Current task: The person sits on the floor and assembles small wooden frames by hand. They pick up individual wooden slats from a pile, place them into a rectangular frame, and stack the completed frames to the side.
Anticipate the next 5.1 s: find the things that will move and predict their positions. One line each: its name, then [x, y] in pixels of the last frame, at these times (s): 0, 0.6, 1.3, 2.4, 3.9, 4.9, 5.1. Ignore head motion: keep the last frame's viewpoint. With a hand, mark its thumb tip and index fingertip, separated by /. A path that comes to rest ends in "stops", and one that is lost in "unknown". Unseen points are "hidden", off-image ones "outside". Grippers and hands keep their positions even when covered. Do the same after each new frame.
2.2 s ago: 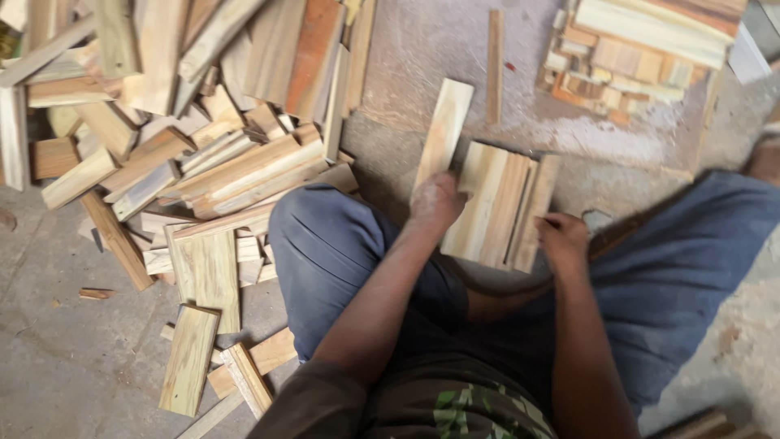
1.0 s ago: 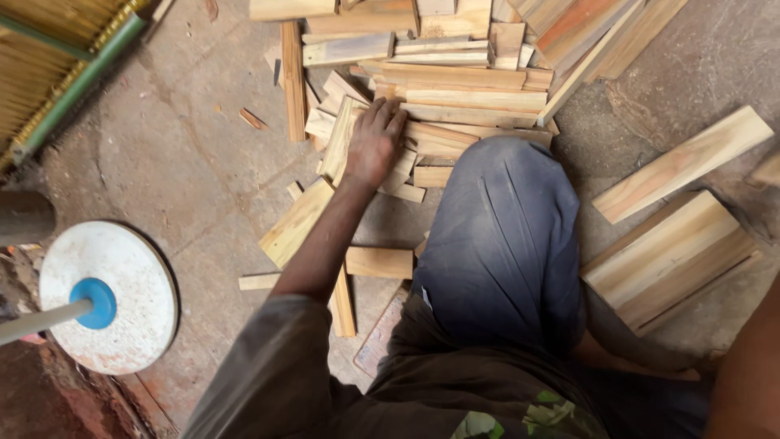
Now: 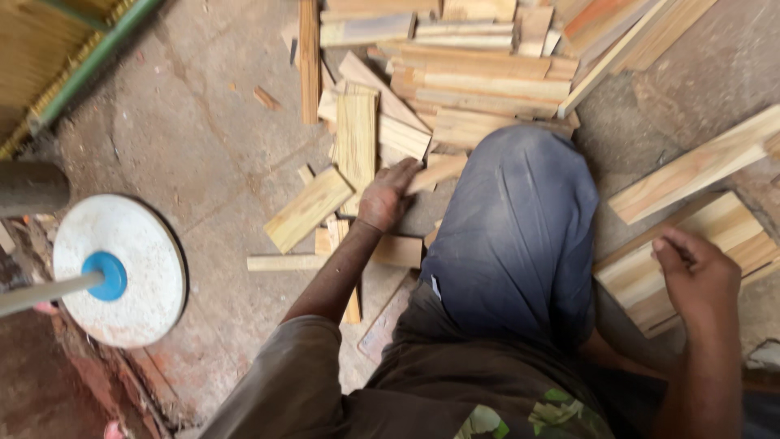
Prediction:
thin strip with saw marks: hidden hidden outside outside [700, 283] [778, 140] [778, 140]
narrow pinkish wooden slat: [436, 173] hidden hidden hidden [405, 185] stops
left hand: [411, 198]/[419, 165] [436, 185]/[435, 152] [449, 188]/[445, 151] [427, 158]/[433, 135] [652, 231]/[641, 217] [643, 222]/[633, 213] [646, 214]/[641, 215]
right hand: [660, 243]/[665, 230] [664, 113]/[666, 102] outside outside/[772, 298] [695, 292]/[694, 292] [688, 269]/[696, 284] [685, 276]/[697, 292]

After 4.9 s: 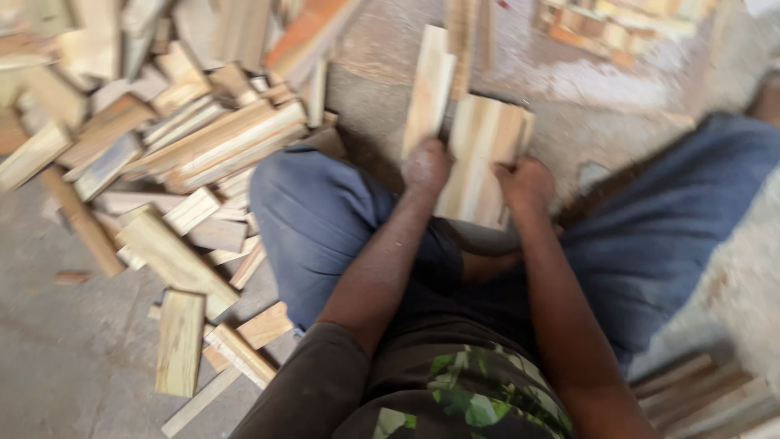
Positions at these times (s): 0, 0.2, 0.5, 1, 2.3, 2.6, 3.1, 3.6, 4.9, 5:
tan wooden slat: [502, 165] [519, 165] [529, 165] [535, 158] [540, 168] [509, 171] [316, 200] [322, 81] [331, 12] [331, 12]
reddish-brown wooden slat: [140, 202] [140, 202] [140, 202] [140, 202] [142, 221] [18, 241] [243, 206] [159, 187] [533, 156] [534, 152]
left hand: [453, 156]/[443, 154] [451, 149]/[450, 151] [449, 159]/[451, 157] [453, 161]/[457, 156] [107, 202]/[71, 213] outside [175, 172]/[199, 124] [21, 160]/[67, 111] [478, 150]/[467, 149] [477, 150]/[466, 149]
right hand: [498, 169]/[514, 174] [501, 175]/[520, 179] [520, 169]/[535, 174] [522, 164]/[522, 172] [520, 178]/[527, 175] [482, 190]/[487, 171] [297, 248]/[297, 202] [251, 111]/[271, 44] [526, 170]/[533, 169] [526, 169]/[532, 168]

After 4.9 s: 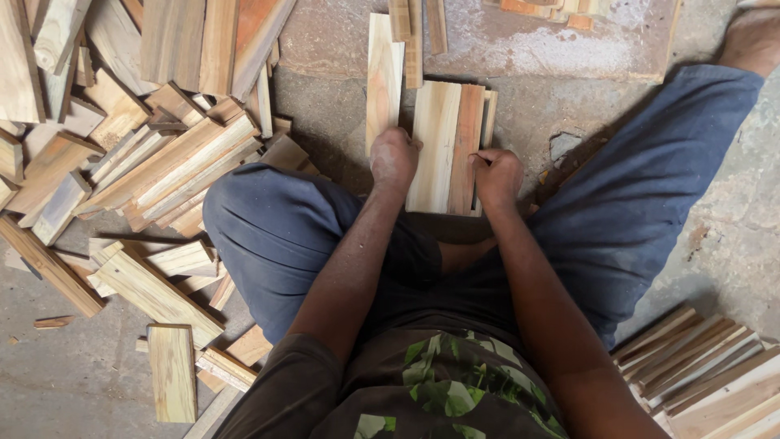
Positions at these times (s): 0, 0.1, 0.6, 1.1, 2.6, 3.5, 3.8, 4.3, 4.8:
thin tan wooden strip: [400, 19] [400, 19] outside [432, 19] [482, 150] [397, 13] stops
thin brown wooden strip: [436, 26] [436, 26] [436, 26] [436, 26] [436, 26] outside [456, 15] [493, 153] [483, 152]
reddish-brown wooden slat: [466, 149] [465, 146] [471, 164] stops
left hand: [420, 144]/[408, 145] [419, 144]/[408, 145] [415, 136]/[405, 138] [400, 120]/[351, 106] [416, 152]/[404, 148] stops
right hand: [471, 157]/[478, 155] [470, 157]/[477, 154] [406, 22]/[424, 27] [444, 49]/[431, 49] [484, 153]/[487, 150] [435, 24]/[452, 16] [452, 69]/[464, 64] [497, 175]/[496, 171] [485, 172]/[490, 168]

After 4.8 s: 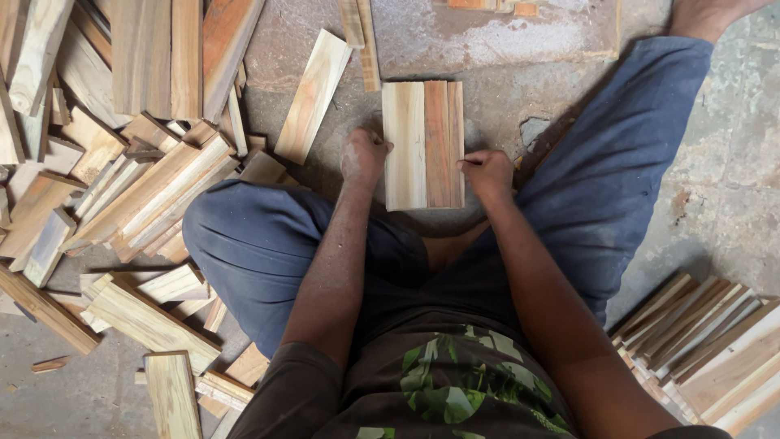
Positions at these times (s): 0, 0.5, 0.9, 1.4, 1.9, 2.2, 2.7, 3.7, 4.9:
wide cream plank: [405, 145] [405, 145] [405, 145] [398, 145] [396, 146] [396, 144] [399, 150] [408, 70] outside
thin brown wooden strip: [456, 144] [455, 145] [455, 145] [460, 146] [452, 150] [451, 149] [481, 137] outside outside
left hand: [391, 146]/[379, 146] [392, 148]/[378, 149] [391, 147]/[378, 148] [385, 145]/[371, 142] [386, 148]/[373, 146] [386, 146]/[372, 142] [389, 143]/[377, 143] [399, 83]/[401, 87] [426, 116]/[420, 104]
right hand: [459, 163]/[464, 159] [457, 157]/[464, 156] [456, 156]/[462, 156] [455, 163]/[469, 158] [437, 170]/[464, 158] [439, 165]/[466, 159] [483, 139]/[483, 131] [469, 10]/outside outside

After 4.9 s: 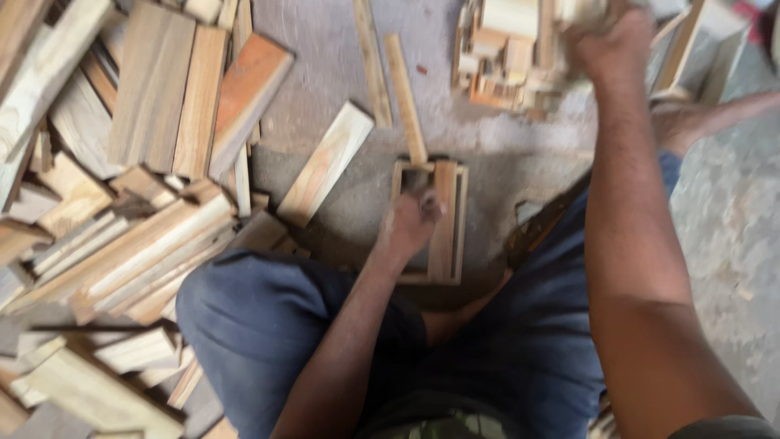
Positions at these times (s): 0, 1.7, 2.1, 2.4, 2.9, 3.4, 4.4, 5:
pale plank with peach streak: [325, 165] [325, 165] [325, 165] [322, 154] [364, 190] [398, 233] [388, 232] [391, 244]
reddish-brown wooden slat: [444, 219] [543, 20] [537, 36] [531, 52] hidden hidden hidden hidden
left hand: [439, 201]/[432, 187] [424, 204]/[415, 195] [420, 199]/[410, 192] [342, 185]/[302, 159] [368, 201]/[374, 209] [371, 221]/[363, 220] [377, 222]/[370, 222] [249, 144]/[248, 142]
right hand: [572, 23]/[602, 3] outside [459, 48]/[466, 44] [388, 265]/[394, 241] [425, 262]/[422, 250] [410, 234]/[406, 234] [381, 156]/[407, 141] [429, 268]/[426, 240]

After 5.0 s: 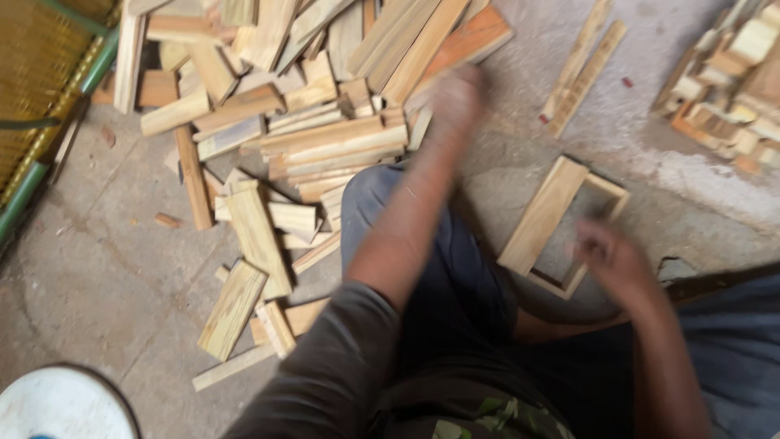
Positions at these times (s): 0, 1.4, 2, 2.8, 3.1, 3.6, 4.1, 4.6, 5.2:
tan wooden slat: [424, 51] [565, 222] [566, 224] [573, 227] stops
light orange wooden slat: [319, 135] [319, 135] [319, 135] [319, 135] [320, 131] [269, 181] [499, 149] [595, 241] [602, 240]
left hand: [470, 83]/[469, 81] [547, 208]/[536, 200] [540, 206]/[528, 203] [494, 145]/[492, 137] [296, 176]/[283, 160] [227, 151]/[217, 136] [457, 175]/[460, 166] [546, 208]/[533, 200] [548, 211]/[539, 204]
right hand: [572, 250]/[579, 226] [578, 240]/[580, 230] [576, 242]/[577, 229] [594, 255]/[600, 251] [601, 257]/[609, 250] [598, 268]/[603, 256] [627, 257]/[634, 235] [610, 256]/[608, 247] [596, 251]/[606, 251]

